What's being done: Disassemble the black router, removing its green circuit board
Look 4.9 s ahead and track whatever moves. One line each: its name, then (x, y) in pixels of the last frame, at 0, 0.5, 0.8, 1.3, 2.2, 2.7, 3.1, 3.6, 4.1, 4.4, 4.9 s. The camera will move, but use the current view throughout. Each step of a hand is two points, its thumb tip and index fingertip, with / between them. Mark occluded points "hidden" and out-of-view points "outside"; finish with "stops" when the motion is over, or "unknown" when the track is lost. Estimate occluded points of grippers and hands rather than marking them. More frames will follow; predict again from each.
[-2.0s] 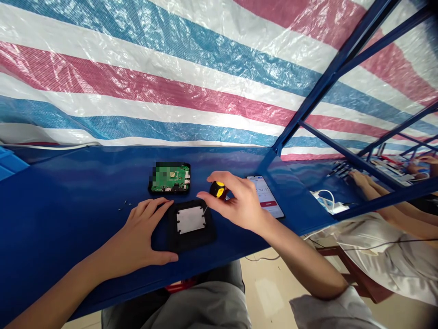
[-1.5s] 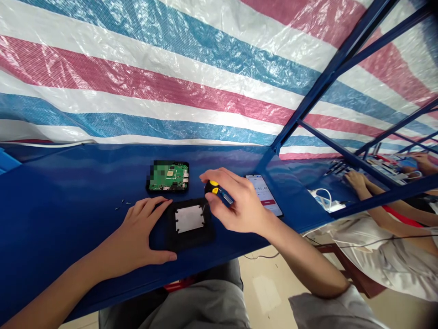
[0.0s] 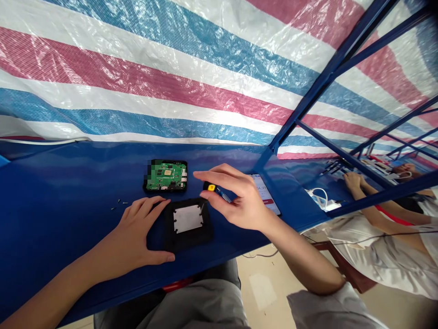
right hand: (205, 192)/(193, 181) (210, 193)/(201, 184) (210, 189)/(200, 178) (201, 194)/(198, 178) (207, 189)/(198, 179) (202, 191)/(199, 175) (202, 191)/(198, 170) (206, 187)/(197, 176) (203, 188)/(198, 181) (206, 187)/(197, 175) (202, 192)/(199, 181)

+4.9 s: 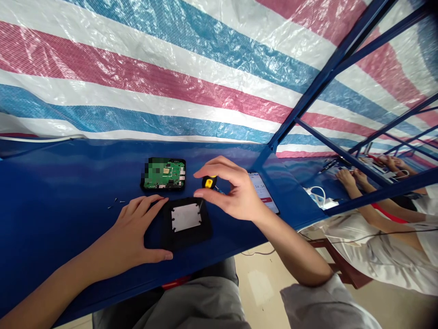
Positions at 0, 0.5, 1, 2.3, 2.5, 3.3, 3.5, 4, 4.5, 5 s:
right hand: (199, 191)/(197, 180) (201, 187)/(194, 175) (202, 187)/(194, 182) (207, 183)/(195, 174) (198, 190)/(194, 179) (196, 190)/(195, 181) (203, 182)/(194, 174) (204, 185)/(196, 181) (196, 188)/(195, 175) (204, 184)/(194, 175)

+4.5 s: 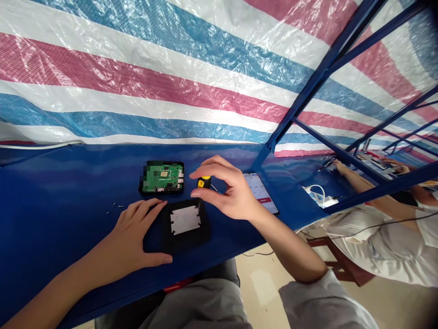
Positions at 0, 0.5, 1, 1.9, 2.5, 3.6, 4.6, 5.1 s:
black and yellow screwdriver: (203, 186) (206, 182) (202, 186) (205, 185) (203, 181) (204, 182) (207, 183) (216, 178)
right hand: (193, 191)/(192, 178) (201, 187)/(190, 178) (205, 185)/(192, 183) (197, 189)/(193, 184) (196, 185)/(190, 175) (197, 186)/(193, 173) (191, 192)/(195, 173) (206, 178)/(214, 164)

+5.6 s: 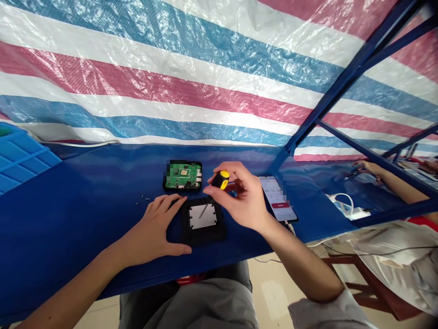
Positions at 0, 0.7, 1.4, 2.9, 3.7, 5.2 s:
black and yellow screwdriver: (218, 185) (195, 191) (193, 192) (191, 184) (193, 179) (192, 176)
right hand: (203, 191)/(214, 175) (183, 201)/(184, 187) (192, 197)/(177, 191) (189, 190)/(178, 181) (189, 181)/(181, 173) (185, 182)/(182, 165)

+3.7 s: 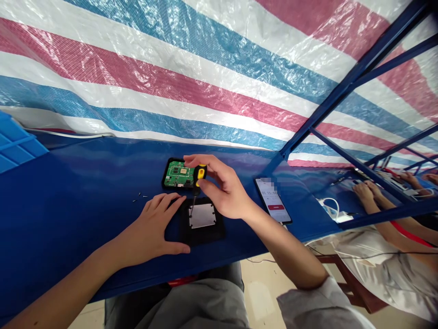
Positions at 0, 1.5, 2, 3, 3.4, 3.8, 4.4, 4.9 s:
black and yellow screwdriver: (199, 177) (198, 175) (198, 174) (199, 175) (200, 174) (203, 175) (207, 174) (212, 174)
left hand: (190, 244)/(186, 198) (191, 244)/(186, 198) (191, 244)/(186, 198) (189, 244)/(186, 198) (188, 244)/(185, 198) (186, 245)/(186, 198) (188, 218)/(185, 206) (190, 214)/(189, 218)
right hand: (195, 180)/(188, 171) (190, 180)/(189, 163) (191, 179)/(188, 162) (195, 177)/(190, 166) (193, 177)/(190, 164) (199, 175)/(195, 164) (203, 173)/(196, 160) (207, 172)/(203, 161)

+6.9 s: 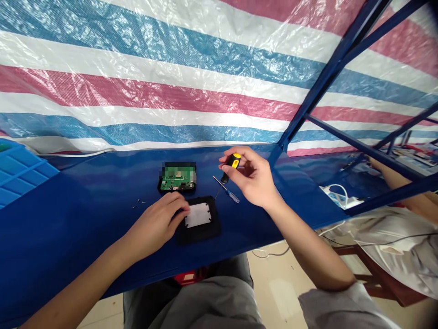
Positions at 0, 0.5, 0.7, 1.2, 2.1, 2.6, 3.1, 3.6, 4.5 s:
black and yellow screwdriver: (230, 169) (243, 168) (241, 170) (223, 185) (216, 186) (214, 186) (214, 184) (215, 186) (208, 176)
small black screw: (190, 211) (212, 189) (210, 188) hidden hidden hidden hidden hidden hidden
left hand: (189, 209)/(188, 215) (212, 189)/(212, 190) (202, 204)/(202, 196) (192, 239)/(182, 199) stops
right hand: (222, 169)/(225, 158) (236, 168)/(238, 157) (232, 171)/(236, 159) (212, 191)/(214, 178) (202, 190)/(207, 181) (204, 192)/(202, 176) (207, 189)/(203, 175) (201, 190)/(201, 179) (202, 172)/(190, 164)

